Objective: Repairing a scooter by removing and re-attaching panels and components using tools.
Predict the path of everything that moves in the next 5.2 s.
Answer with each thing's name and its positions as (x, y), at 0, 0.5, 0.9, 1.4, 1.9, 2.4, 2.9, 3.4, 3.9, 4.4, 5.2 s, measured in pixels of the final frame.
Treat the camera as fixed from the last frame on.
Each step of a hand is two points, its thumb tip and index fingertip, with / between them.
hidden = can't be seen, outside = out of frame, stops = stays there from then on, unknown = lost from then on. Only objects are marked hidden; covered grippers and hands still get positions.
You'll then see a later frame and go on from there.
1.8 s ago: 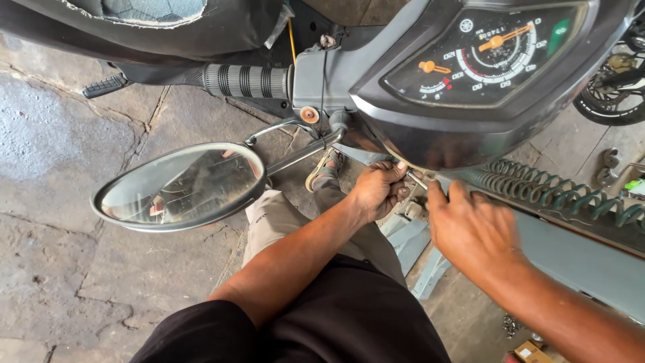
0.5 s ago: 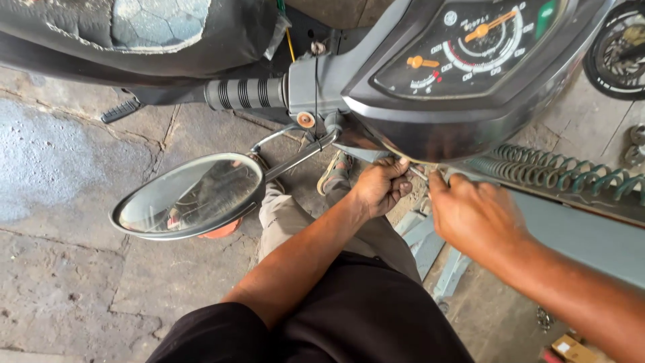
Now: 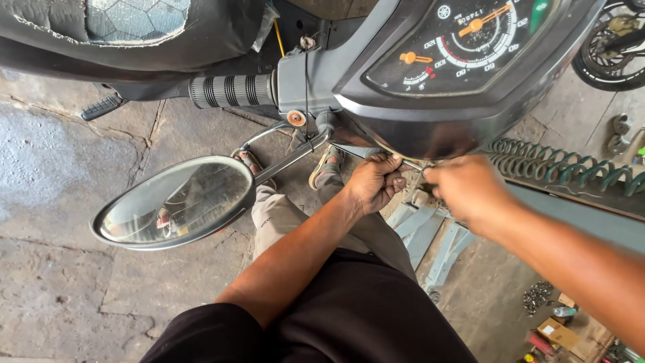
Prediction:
right hand: (428, 173)/(428, 173) (443, 197)/(429, 168) (421, 184)/(422, 167) (427, 184)/(431, 184) (431, 192)/(426, 169) (424, 182)/(433, 170) (425, 183)/(425, 180) (429, 195)/(427, 171) (430, 199)/(425, 171) (423, 183)/(422, 171) (437, 195)/(426, 169)

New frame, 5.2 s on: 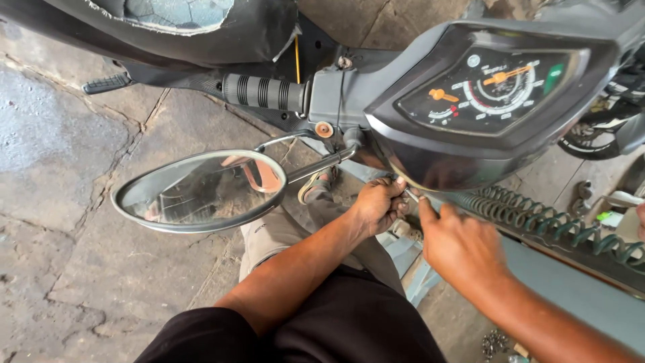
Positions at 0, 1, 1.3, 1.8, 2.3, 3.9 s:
black-handled screwdriver: (417, 200) (425, 198) (428, 205) (424, 203) (420, 196) (401, 281)
scooter handlebar with speedometer and mirror: (488, 91) (488, 91) (488, 91) (488, 91) (488, 91) (416, 27)
left hand: (402, 177)/(408, 184) (403, 176)/(408, 186) (404, 175)/(411, 185) (403, 174)/(406, 185) (397, 176)/(404, 187) (244, 153)/(203, 126)
right hand: (436, 224)/(429, 198) (432, 207)/(432, 199) (431, 219)/(435, 201) (430, 221)/(433, 205) (431, 214)/(432, 198) (388, 285)/(385, 288)

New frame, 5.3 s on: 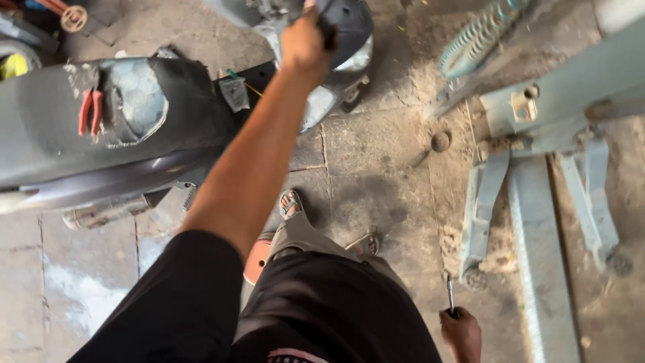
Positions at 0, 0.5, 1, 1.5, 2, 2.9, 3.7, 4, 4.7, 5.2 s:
black-handled screwdriver: (451, 305) (377, 177) (282, 104) (317, 75) (303, 45) (317, 35) (319, 58) (325, 61) (327, 57) (313, 46)
scooter handlebar with speedometer and mirror: (287, 10) outside stops
left hand: (309, 6)/(321, 21) (337, 109)/(352, 122) (283, 111)/(290, 120) (306, 64)/(285, 59) (309, 63)/(291, 62) (307, 50)/(281, 46) (292, 61)/(294, 58) (292, 61)/(294, 61) (307, 55)/(276, 50) (308, 49)/(278, 39)
right hand: (441, 311)/(445, 315) (362, 184)/(370, 185) (273, 112)/(277, 112) (310, 85)/(316, 83) (298, 58)/(301, 52) (312, 54)/(316, 51) (315, 73)/(318, 70) (319, 76)/(322, 72) (321, 72)/(325, 69) (310, 58)/(314, 56)

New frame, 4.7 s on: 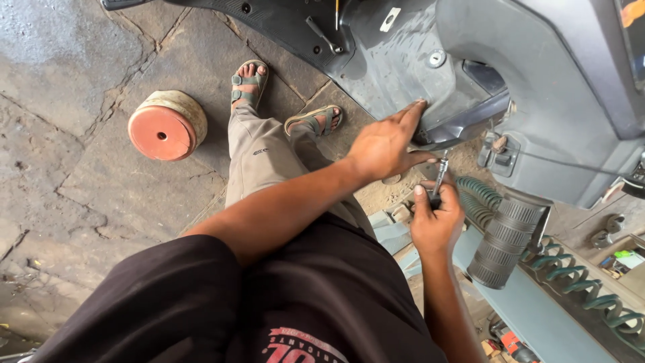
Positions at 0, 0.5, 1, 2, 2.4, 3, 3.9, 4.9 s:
black-handled screwdriver: (437, 188) (445, 163) (446, 162) (479, 139) (477, 141) (491, 133) (448, 149) (432, 145)
left hand: (430, 162)/(420, 97) (438, 149)/(435, 89) (434, 151)/(437, 89) (434, 120)/(450, 86) (405, 145)/(433, 98) (435, 151)/(428, 97) (421, 151)/(425, 100) (422, 149)/(422, 103)
right hand: (416, 188)/(422, 188) (428, 167)/(433, 168) (427, 166)/(432, 165) (451, 145)/(463, 145) (454, 147)/(461, 148) (458, 146)/(461, 147) (421, 145)/(428, 138) (421, 137)/(429, 136)

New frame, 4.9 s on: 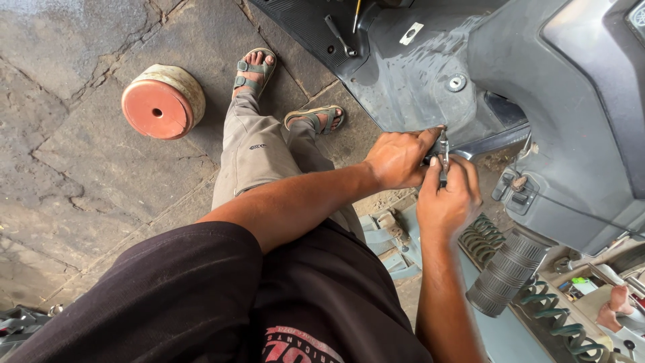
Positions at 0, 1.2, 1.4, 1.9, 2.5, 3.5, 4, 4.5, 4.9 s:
black-handled screwdriver: (443, 168) (446, 168) (446, 166) (450, 176) (420, 217) (418, 209) (415, 208) (418, 211) (422, 210)
left hand: (430, 170)/(436, 124) (428, 165)/(437, 125) (428, 165)/(438, 126) (426, 168)/(437, 125) (437, 175)/(435, 125) (436, 176)/(435, 124) (435, 176)/(437, 114) (436, 176)/(461, 130) (436, 176)/(461, 133)
right hand: (434, 159)/(441, 159) (431, 158)/(441, 161) (433, 158)/(442, 161) (428, 168)/(443, 159) (402, 222)/(417, 213) (408, 217)/(422, 198) (404, 213)/(420, 195) (407, 213)/(424, 197) (412, 212)/(429, 195)

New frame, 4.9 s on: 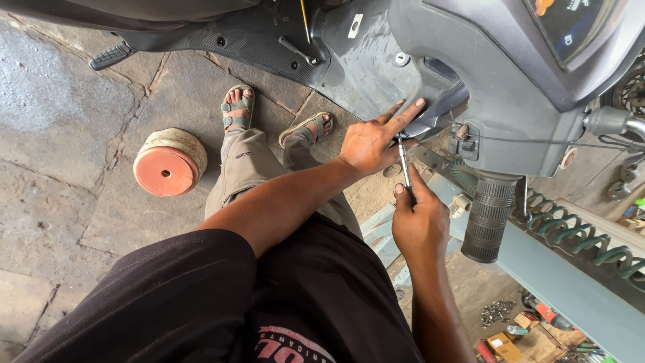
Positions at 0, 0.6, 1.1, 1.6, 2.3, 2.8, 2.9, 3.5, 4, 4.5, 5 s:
black-handled screwdriver: (407, 182) (411, 163) (412, 154) (415, 152) (417, 154) (422, 161) (421, 165) (416, 152) (420, 160) stops
left hand: (414, 146)/(420, 99) (412, 146)/(423, 102) (407, 148)/(420, 100) (410, 148)/(402, 95) stops
right hand: (398, 186)/(410, 165) (406, 185)/(415, 160) (413, 179)/(418, 163) (417, 175)/(422, 164) (427, 183)/(429, 172) (420, 167)/(425, 165) (425, 172)/(434, 168) (418, 171)/(424, 169) (417, 166)/(424, 163) (433, 182)/(438, 164) (413, 167)/(422, 171)

